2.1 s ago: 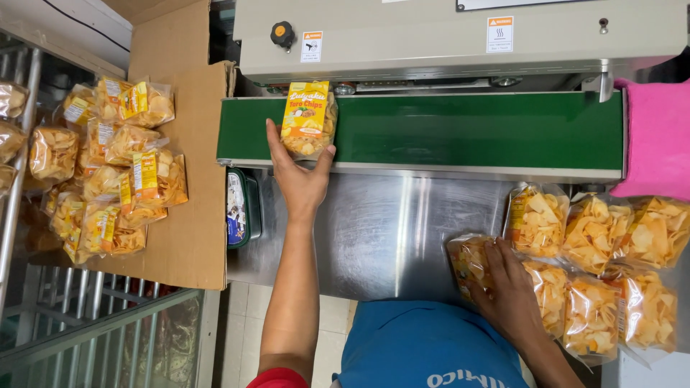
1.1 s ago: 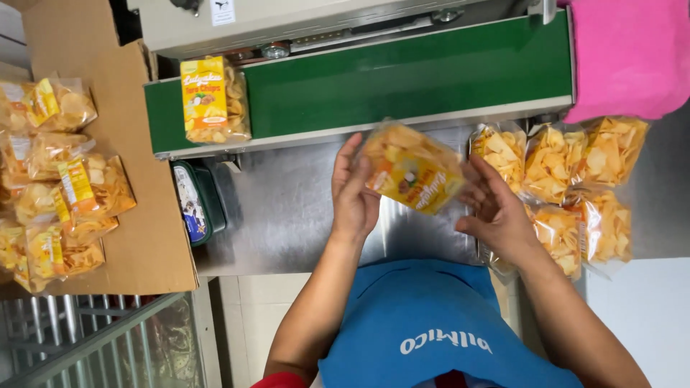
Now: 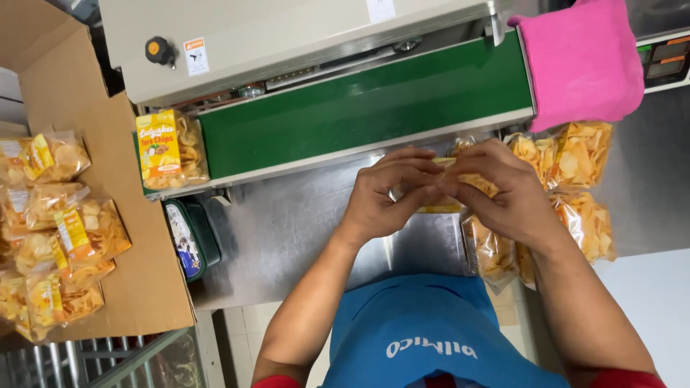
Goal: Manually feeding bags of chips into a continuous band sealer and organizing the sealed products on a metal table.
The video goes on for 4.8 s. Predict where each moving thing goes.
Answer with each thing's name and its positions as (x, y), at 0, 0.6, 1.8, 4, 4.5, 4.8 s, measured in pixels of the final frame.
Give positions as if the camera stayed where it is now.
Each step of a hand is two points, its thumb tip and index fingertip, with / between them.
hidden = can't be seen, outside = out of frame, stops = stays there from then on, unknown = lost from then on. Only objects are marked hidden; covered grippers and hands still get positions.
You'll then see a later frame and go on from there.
bag of taro chips with yellow label: (171, 150) (171, 150) (171, 150) (37, 197) (24, 220) (23, 227)
bag of taro chips with yellow label: (440, 188) (444, 99) (419, 22) (261, 127) stops
left hand: (439, 187)/(436, 181) (423, 66)/(426, 70) (434, 41)/(402, 44) (83, 209)/(55, 218) (94, 231)/(45, 222) (100, 235)/(38, 223)
right hand: (444, 184)/(446, 176) (463, 65)/(458, 73) (448, 26)/(440, 29) unknown

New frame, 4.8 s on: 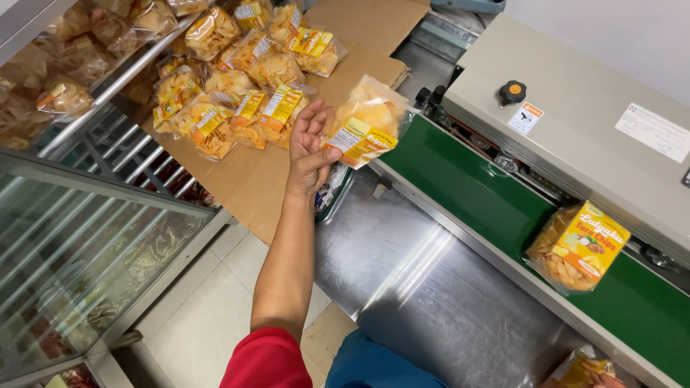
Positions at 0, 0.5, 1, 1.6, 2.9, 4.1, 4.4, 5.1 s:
bag of taro chips with yellow label: (367, 124) (476, 213) (485, 230) (404, 170) (253, 35) stops
bag of taro chips with yellow label: (577, 248) (577, 248) (577, 248) (577, 248) (544, 203) (541, 195) (525, 188) (494, 175)
left hand: (342, 153)/(317, 103) (451, 242)/(440, 162) (462, 254)/(450, 179) (383, 201)/(360, 159) (518, 233)/(482, 176) (509, 213)/(465, 158) (497, 207)/(453, 154) (476, 195)/(428, 145)

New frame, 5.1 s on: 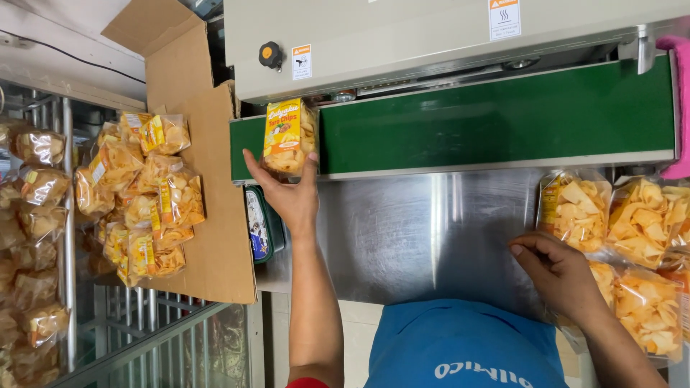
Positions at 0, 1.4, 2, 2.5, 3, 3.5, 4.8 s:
bag of taro chips with yellow label: (290, 138) (280, 180) (282, 169) (268, 172) (129, 223) (139, 199) (139, 199)
bag of taro chips with yellow label: (575, 212) (575, 212) (575, 212) (575, 212) (575, 212) (564, 213) (466, 267)
left hand: (310, 155)/(245, 152) (309, 218)/(299, 222) (251, 212)/(280, 177) (242, 215)/(264, 183) (118, 238)/(140, 234) (194, 211)/(172, 221) (444, 235)/(446, 223)

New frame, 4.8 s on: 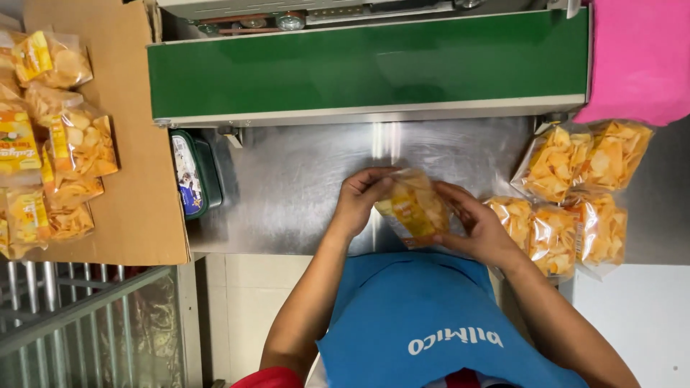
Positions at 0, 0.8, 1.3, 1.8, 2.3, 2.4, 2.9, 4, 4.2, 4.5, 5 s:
bag of taro chips with yellow label: (413, 207) (452, 212) (460, 183) (496, 103) (510, 31) (508, 27) (502, 20) (442, 43) stops
bag of taro chips with yellow label: (510, 223) (510, 223) (510, 223) (510, 223) (510, 223) (510, 223) (510, 223) (498, 218) (476, 215) (440, 198) (416, 165)
left hand: (392, 178)/(394, 167) (441, 178)/(440, 186) (452, 166)/(449, 169) (484, 79)/(471, 60) (520, 48)/(477, 24) (520, 41)/(477, 19) (513, 31)/(465, 15) (416, 173)/(412, 156) (418, 202)/(410, 175) (428, 220)/(398, 150) (387, 175)/(364, 133)
right hand: (428, 243)/(437, 182) (454, 191)/(455, 187) (463, 175)/(467, 171) (519, 58)/(516, 74) (535, 7)/(531, 22) (533, 2)/(528, 19) outside/(518, 4) (475, 225)/(510, 201) (462, 229)/(478, 191) (441, 224)/(475, 155) (452, 215)/(471, 171)

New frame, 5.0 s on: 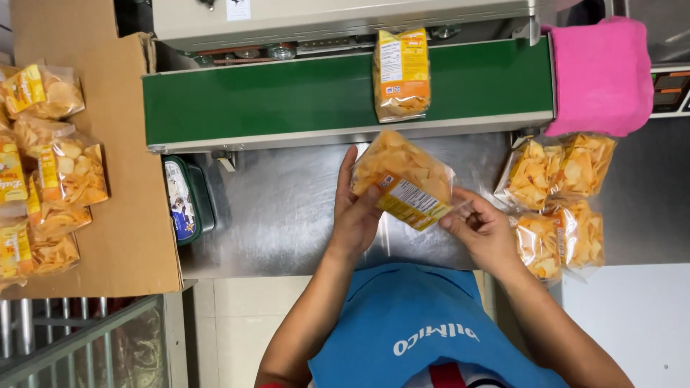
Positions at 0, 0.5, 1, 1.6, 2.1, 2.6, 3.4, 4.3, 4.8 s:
bag of taro chips with yellow label: (402, 74) (402, 74) (402, 74) (402, 74) (402, 74) (402, 74) (402, 74) (261, 72) (252, 75)
bag of taro chips with yellow label: (404, 181) (438, 203) (435, 213) (449, 183) (473, 115) (472, 77) (459, 62) (346, 75) (346, 75)
left hand: (378, 191)/(353, 153) (423, 231)/(406, 187) (435, 208)/(432, 209) (449, 151)/(447, 154) (473, 56)/(469, 62) (505, 31)/(474, 33) (472, 18)/(435, 25) (286, 97)/(209, 63) (276, 102)/(198, 71)
right hand: (441, 226)/(456, 184) (441, 208)/(440, 206) (449, 216)/(445, 211) (489, 165)/(485, 153) (501, 63)/(494, 71) (500, 39)/(494, 50) (478, 29)/(472, 29) (529, 142)/(529, 142) (503, 170)/(500, 167)

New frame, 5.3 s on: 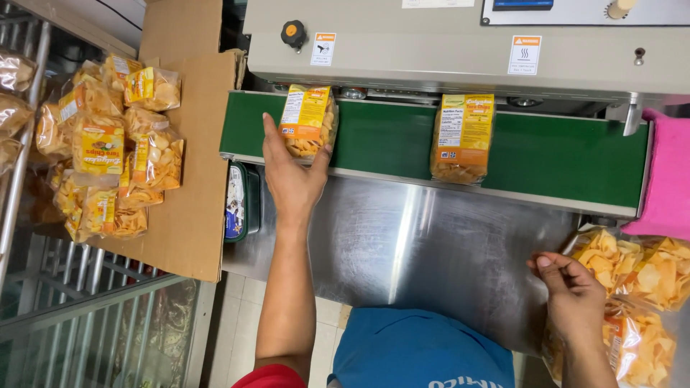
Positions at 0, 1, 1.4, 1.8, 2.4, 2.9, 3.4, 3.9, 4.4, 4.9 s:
bag of taro chips with yellow label: (308, 123) (284, 126) (265, 154) (264, 166) (172, 140) (190, 137) stops
bag of taro chips with yellow label: (463, 138) (463, 138) (463, 138) (463, 138) (463, 138) (372, 133) (383, 127) (374, 121) (361, 121) (345, 119)
left hand: (325, 148)/(263, 115) (300, 154)/(239, 130) (233, 191)/(258, 167) (231, 198)/(262, 172) (195, 147)/(147, 151) (407, 164)/(347, 127) (384, 157)/(330, 118) (366, 152)/(313, 114) (353, 150)/(297, 115) (342, 148)/(284, 116)
right hand: (542, 259)/(540, 255) (532, 261)/(531, 256) (529, 259)/(526, 256) (529, 257)/(529, 256) (528, 255)/(529, 254) (530, 268)/(528, 264) (535, 269)/(531, 264) (540, 270)/(536, 265) (539, 270)/(536, 264) (594, 278)/(650, 274)

